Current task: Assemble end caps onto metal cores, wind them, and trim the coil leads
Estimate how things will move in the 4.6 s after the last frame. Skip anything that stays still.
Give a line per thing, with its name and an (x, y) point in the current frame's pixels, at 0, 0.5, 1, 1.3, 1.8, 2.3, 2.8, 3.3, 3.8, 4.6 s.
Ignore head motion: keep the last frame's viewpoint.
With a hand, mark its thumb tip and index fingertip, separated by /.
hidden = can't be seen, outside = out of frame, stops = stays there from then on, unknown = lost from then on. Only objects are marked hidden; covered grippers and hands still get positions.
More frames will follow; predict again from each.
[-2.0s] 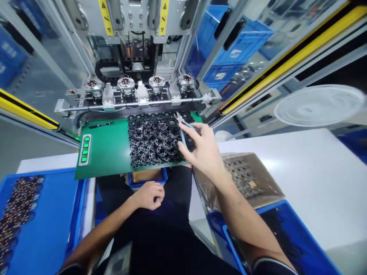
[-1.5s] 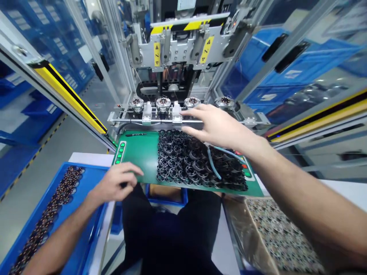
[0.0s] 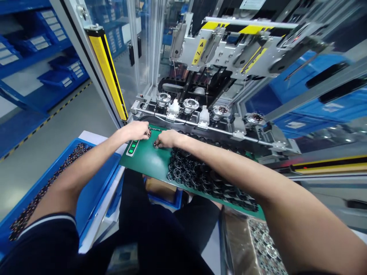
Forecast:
copper-wound stator: (221, 111) (221, 111) (225, 109) (223, 109) (232, 97) (145, 144) stops
copper-wound stator: (256, 118) (256, 118) (254, 123) (291, 96) (268, 256) (171, 183) (156, 150) stops
metal core with black end caps: hidden hidden hidden hidden hidden hidden hidden (184, 148) (213, 187) (140, 160)
metal core with black end caps: hidden hidden hidden hidden hidden hidden (189, 151) (199, 154) (257, 213) (275, 219)
left hand: (148, 137)/(146, 137) (189, 120)/(189, 115) (227, 116)/(221, 109) (224, 117)/(219, 110) (242, 103)/(229, 99) (152, 149)/(147, 147) (153, 148)/(153, 140) (184, 155)/(185, 152) (218, 195)/(209, 164) (148, 164)/(143, 153)
right hand: (157, 149)/(157, 143) (253, 112)/(253, 106) (243, 128)/(248, 127) (268, 104)/(279, 117) outside (175, 192)/(178, 194) (184, 150)/(186, 149) (198, 156)/(198, 156) (246, 223)/(250, 191) (262, 212)/(270, 209)

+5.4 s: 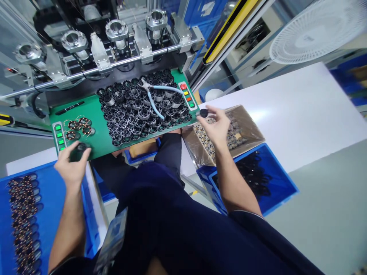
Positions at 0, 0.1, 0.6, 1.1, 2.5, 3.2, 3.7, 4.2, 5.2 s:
metal core with black end caps: (79, 151) (81, 155) (83, 156) (100, 10) (122, 33) (115, 33) stops
metal core with black end caps: (204, 113) (201, 116) (202, 111) outside (154, 20) stops
metal core with black end caps: hidden hidden hidden hidden hidden (103, 100) (61, 127) (67, 135) (76, 147)
metal core with black end caps: hidden hidden hidden hidden hidden (116, 93) (181, 60) (201, 117) (215, 107)
left hand: (88, 150)/(75, 144) (91, 150)/(80, 147) (89, 152)/(84, 148) (106, 25)/(97, 0) (120, 47)/(118, 23) (113, 104)/(107, 96) (73, 132)/(63, 118) unknown
right hand: (197, 116)/(205, 108) (194, 117)/(202, 111) (196, 111)/(202, 105) (156, 6)/outside (172, 0)/(181, 36) (118, 102)/(115, 92) (171, 81)/(167, 46) (194, 118)/(202, 112) (206, 113)/(215, 101)

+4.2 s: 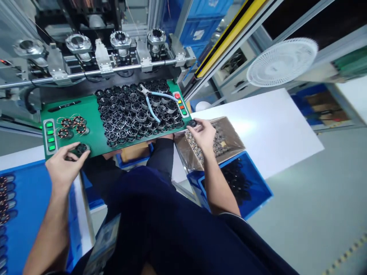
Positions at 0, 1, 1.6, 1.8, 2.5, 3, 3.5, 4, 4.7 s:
metal core with black end caps: (58, 130) (69, 143) (76, 147) (4, 99) (17, 41) (23, 45) (24, 45) (32, 51) (23, 49)
metal core with black end caps: (193, 123) (206, 115) (200, 114) (186, 73) (84, 36) (83, 39) (84, 46) (79, 47) (73, 47)
right hand: (187, 124)/(194, 119) (198, 119)/(206, 110) (192, 114)/(199, 109) (178, 89)/(188, 72) (82, 54)/(81, 38) (85, 56)/(82, 39) (83, 62)/(82, 45) (82, 66)/(79, 44) (78, 64)/(72, 38)

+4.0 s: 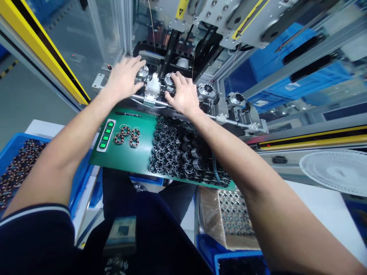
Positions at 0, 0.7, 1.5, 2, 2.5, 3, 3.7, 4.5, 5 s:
copper-wound stator: (119, 138) (119, 138) (119, 138) (119, 138) (117, 139) (134, 166) (164, 212) (171, 212) (163, 214)
left hand: (146, 83)/(146, 63) (143, 82)/(142, 69) (142, 84)/(141, 69) (123, 118)/(114, 104) (127, 147)/(117, 143) unknown
right hand: (164, 92)/(170, 75) (163, 90)/(170, 70) (221, 97)/(229, 85) (248, 161)/(255, 153) (223, 170)/(231, 167) (233, 205)/(233, 192) (165, 217)/(165, 203) (173, 219)/(173, 203) (161, 223)/(165, 204)

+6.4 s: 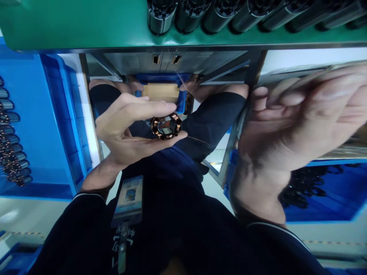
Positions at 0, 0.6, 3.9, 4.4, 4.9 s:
copper-wound stator: (166, 126) (171, 126) (192, 142) outside outside
left hand: (194, 144)/(182, 108) (200, 150)/(187, 111) (187, 145)/(193, 146) (113, 19)/(105, 16) outside
right hand: (280, 96)/(271, 101) (260, 100)/(247, 102) (202, 162)/(212, 160) (196, 146)/(197, 144) (187, 151)/(189, 149)

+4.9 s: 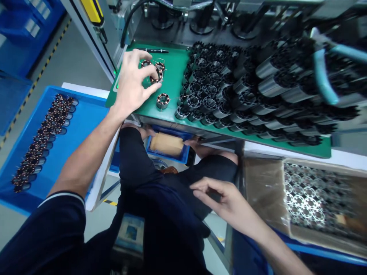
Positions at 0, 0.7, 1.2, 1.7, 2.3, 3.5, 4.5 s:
copper-wound stator: (157, 76) (203, 156) (203, 160) (199, 167) (191, 167) (192, 166) (213, 195)
left hand: (163, 88)/(154, 81) (177, 166)/(186, 173) (198, 167)/(188, 154) (203, 168)/(195, 164) (198, 194)/(203, 156) (210, 183)/(196, 164) (210, 205)/(208, 188)
right hand: (191, 189)/(191, 190) (204, 158)/(199, 142) (204, 166)/(207, 149) (197, 175)/(201, 154) (190, 177)/(195, 148) (196, 164)/(189, 163) (215, 197)/(225, 193)

